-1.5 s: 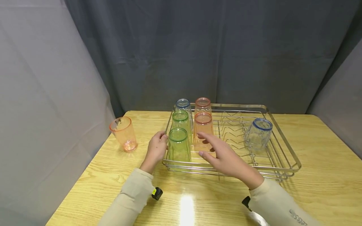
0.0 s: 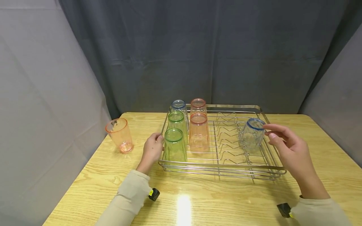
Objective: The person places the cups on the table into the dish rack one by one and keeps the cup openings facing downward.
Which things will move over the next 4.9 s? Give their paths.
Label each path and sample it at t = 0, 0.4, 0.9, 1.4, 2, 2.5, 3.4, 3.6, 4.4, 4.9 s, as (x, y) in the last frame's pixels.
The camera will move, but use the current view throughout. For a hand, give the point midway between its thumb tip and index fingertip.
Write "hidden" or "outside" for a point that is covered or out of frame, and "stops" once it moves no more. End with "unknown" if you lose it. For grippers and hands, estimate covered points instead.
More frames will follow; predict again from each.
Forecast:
left hand: (168, 134) (168, 134) (168, 133) (168, 134) (168, 133) (167, 133) (132, 119) (129, 120) (132, 120) (131, 122)
right hand: (270, 130) (275, 126) (272, 127) (274, 129) (274, 133) stops

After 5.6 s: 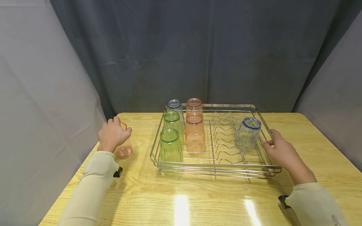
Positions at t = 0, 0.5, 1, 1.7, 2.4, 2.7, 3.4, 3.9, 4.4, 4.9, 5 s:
translucent orange plastic cup: (121, 141) (125, 143) (133, 145) (136, 144) (132, 141) (130, 138) (146, 135) (145, 132) (159, 136) (186, 142) (190, 144)
left hand: (130, 125) (136, 128) (138, 129) (139, 126) (134, 122) (130, 121) (138, 121) (135, 119) (149, 124) (173, 129) (176, 130)
right hand: (269, 133) (269, 133) (269, 133) (269, 133) (269, 133) (269, 133) (268, 133) (269, 133) (280, 124) (253, 129) (248, 132)

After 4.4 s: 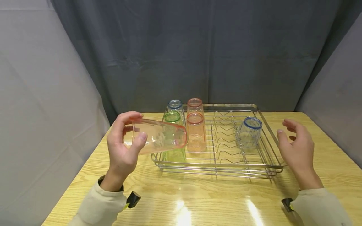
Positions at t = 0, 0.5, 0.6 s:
translucent orange plastic cup: (158, 136) (183, 143) (187, 145)
left hand: (149, 125) (173, 129) (176, 130)
right hand: (281, 124) (253, 129) (248, 132)

